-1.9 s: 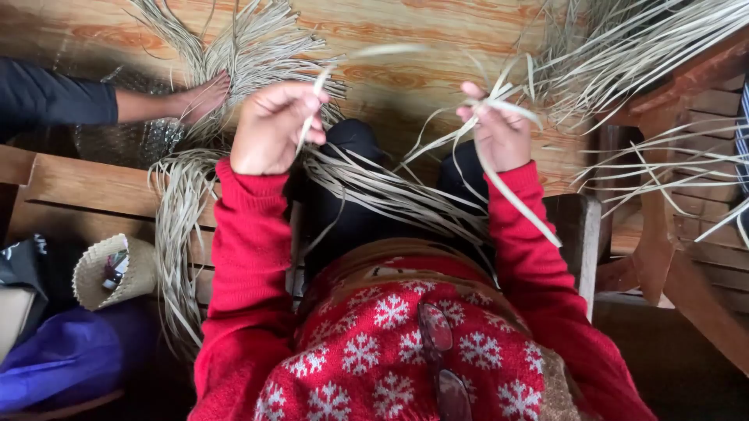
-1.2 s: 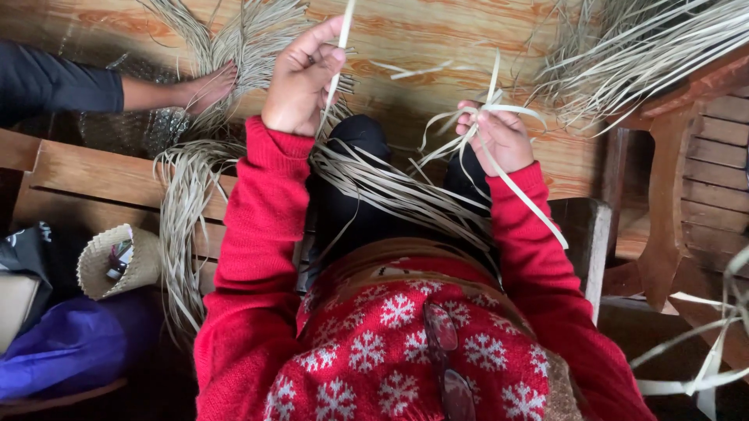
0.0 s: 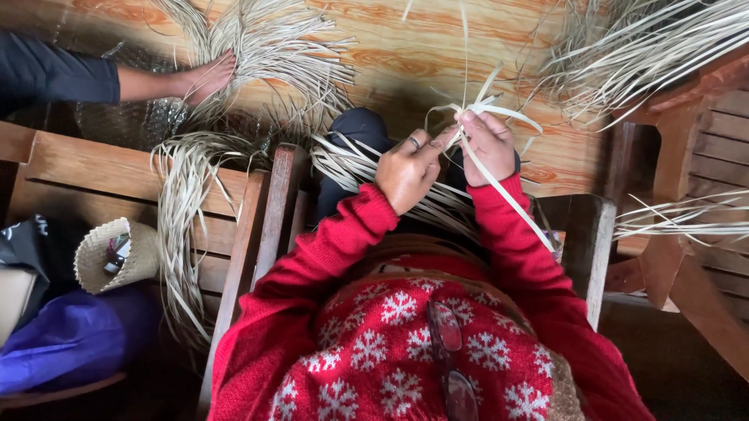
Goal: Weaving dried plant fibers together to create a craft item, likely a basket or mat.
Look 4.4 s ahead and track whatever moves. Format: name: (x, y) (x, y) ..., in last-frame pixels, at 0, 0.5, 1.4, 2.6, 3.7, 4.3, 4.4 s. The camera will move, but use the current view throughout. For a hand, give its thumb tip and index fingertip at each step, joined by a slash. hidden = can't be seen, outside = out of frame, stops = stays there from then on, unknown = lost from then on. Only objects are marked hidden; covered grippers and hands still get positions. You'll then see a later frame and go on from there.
small woven piece of fiber strips: (463, 115) (455, 129) (447, 137) (431, 144) (440, 130) (430, 139) (426, 141)
left hand: (434, 152)/(450, 140) (444, 155)/(435, 140) (440, 152)/(443, 152) (444, 149)/(430, 104) (423, 138)/(425, 127) (415, 130)/(417, 123) (417, 124)/(422, 123)
right hand: (467, 115)/(464, 114) (453, 129)/(455, 126) (448, 137)/(448, 137) (423, 161)/(424, 161) (437, 129)/(438, 130) (428, 143)/(433, 150) (423, 147)/(428, 153)

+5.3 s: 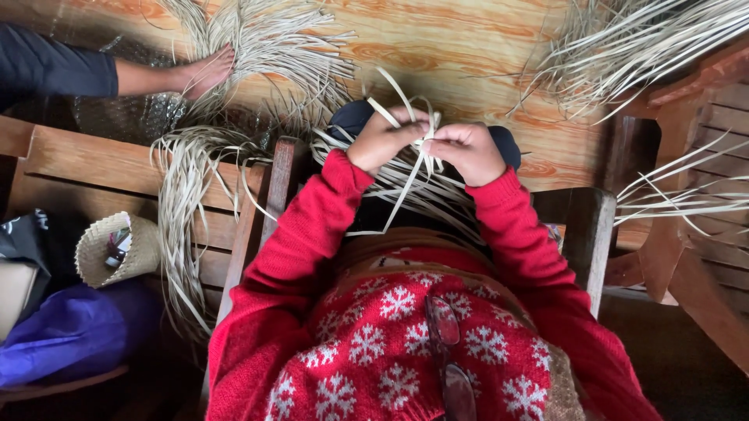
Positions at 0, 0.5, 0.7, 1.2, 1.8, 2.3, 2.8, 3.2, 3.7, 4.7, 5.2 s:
small woven piece of fiber strips: (426, 137) (426, 141) (424, 135) (426, 124) (418, 122) (412, 126) (413, 128) (410, 136) (409, 143) (460, 181) (458, 187)
left hand: (432, 127)/(437, 117) (437, 132)/(437, 124) (433, 116)/(427, 109) (433, 149)/(433, 87) (443, 158)/(425, 82) (443, 158)/(416, 82) (430, 147)/(416, 86) (442, 136)/(421, 84) (407, 115)/(410, 146) (414, 196)/(426, 227) (382, 208)/(400, 239)
right hand: (423, 144)/(428, 151) (420, 149)/(427, 156) (424, 135)/(427, 143) (423, 125)/(428, 126) (416, 126)/(421, 127) (409, 130)/(409, 127) (406, 137)/(405, 128) (409, 145)/(410, 143) (411, 140)/(411, 142) (411, 189)/(423, 147) (431, 187)/(426, 164)

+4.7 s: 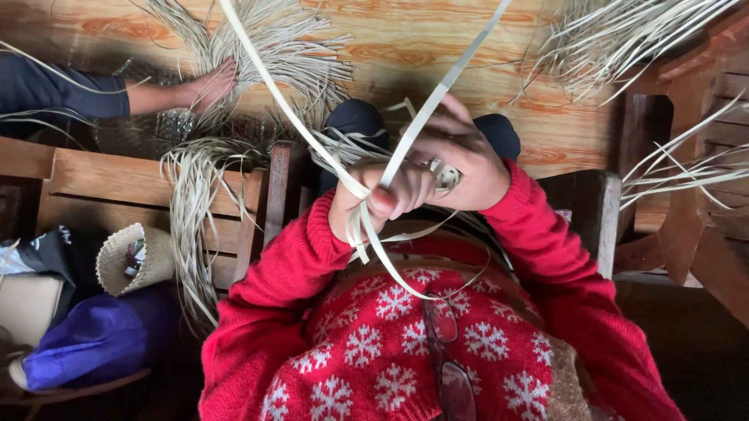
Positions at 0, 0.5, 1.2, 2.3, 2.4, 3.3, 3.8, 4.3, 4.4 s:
small woven piece of fiber strips: (438, 175) (436, 181) (424, 182) (396, 147) (397, 145) (415, 163) (407, 160) (420, 156) (417, 160)
left hand: (385, 193)/(405, 223) (348, 206)/(376, 235) (340, 237)/(369, 254) (367, 89)/(382, 125) (382, 86)/(385, 117) (441, 186)/(431, 147) (405, 124)/(402, 118) (419, 171)/(422, 165) (417, 165)/(422, 165)
right hand: (395, 187)/(402, 144) (416, 183)/(409, 161) (400, 178)/(418, 169) (423, 152)/(433, 152) (411, 153)/(426, 157) (421, 138)/(425, 152) (406, 174)/(413, 181) (413, 160)/(425, 171) (414, 161)/(427, 172)

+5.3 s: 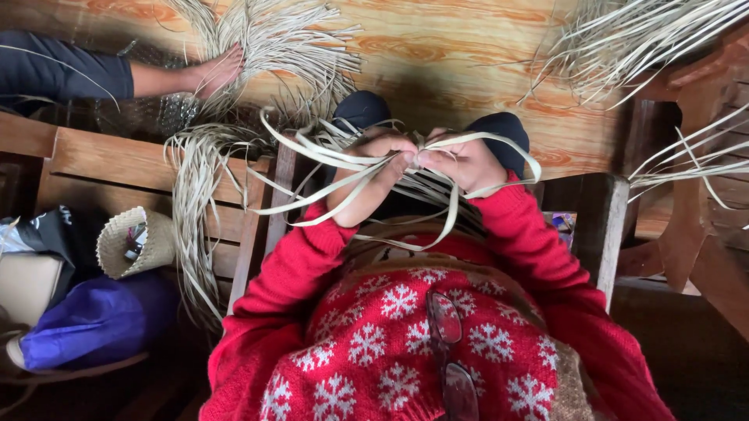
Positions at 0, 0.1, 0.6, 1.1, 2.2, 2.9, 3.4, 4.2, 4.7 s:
small woven piece of fiber strips: (418, 153) (419, 152) (419, 148) (411, 139) (420, 137) (426, 143) (425, 138) (410, 137) (439, 88)
left hand: (410, 154)/(417, 150) (410, 151)/(418, 148) (396, 146)/(415, 153) (392, 139)/(409, 144) (427, 157)/(418, 131) (423, 161)/(427, 161) (416, 158)/(423, 159) (357, 129)/(368, 139) (237, 78)/(275, 106)
right hand: (419, 158)/(428, 167) (424, 154)/(429, 167) (428, 167)/(425, 149) (434, 164)/(444, 164) (457, 154)/(458, 125) (434, 142)/(435, 137) (446, 149)/(448, 139) (430, 145)/(415, 105) (582, 99)/(595, 34)

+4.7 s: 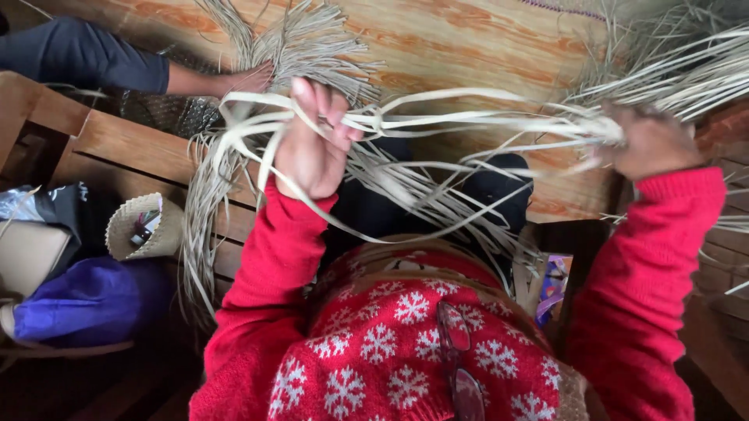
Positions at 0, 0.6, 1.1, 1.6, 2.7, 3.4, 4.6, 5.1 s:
small woven piece of fiber strips: (468, 122) (443, 147) (436, 130) (446, 142) (447, 164) (441, 155) (418, 153) (400, 116)
left hand: (300, 85)/(326, 114) (389, 119)/(411, 145) (383, 118)/(406, 142) (401, 129)/(418, 157) (383, 119)/(388, 136) (153, 104)/(53, 98) (414, 164)/(409, 156) (415, 121)/(412, 125)
right hand: (590, 150)/(605, 97) (432, 160)/(439, 116) (444, 155)/(456, 153) (451, 141)/(463, 154) (433, 175)/(454, 168) (468, 171)/(482, 171) (421, 173)/(425, 155) (432, 139)/(432, 140)

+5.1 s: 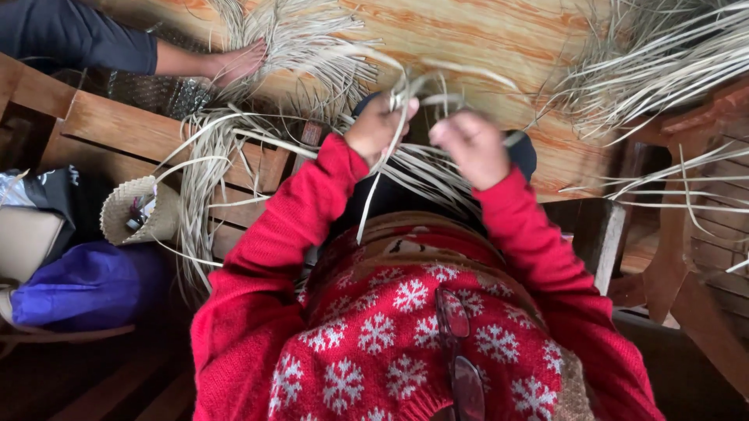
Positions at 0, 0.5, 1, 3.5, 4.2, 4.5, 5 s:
small woven piece of fiber strips: (401, 99) (396, 92) (408, 122) (543, 279) (468, 259) (472, 262) (479, 266)
bundle of loose dried fiber strips: (424, 173) (424, 173) (424, 173) (424, 173) (416, 158) (422, 160) (426, 167)
left hand: (416, 104)/(413, 109) (413, 94)/(399, 93) (410, 129)/(415, 120) (381, 220)/(383, 223) (367, 255)/(377, 260) (368, 257)/(380, 262) (385, 259)/(389, 263)
right hand: (434, 123)/(434, 125) (394, 166)/(392, 160) (374, 205)/(371, 201) (684, 275)/(676, 213) (472, 202)/(469, 199) (491, 212)/(493, 214) (472, 213)/(470, 210)

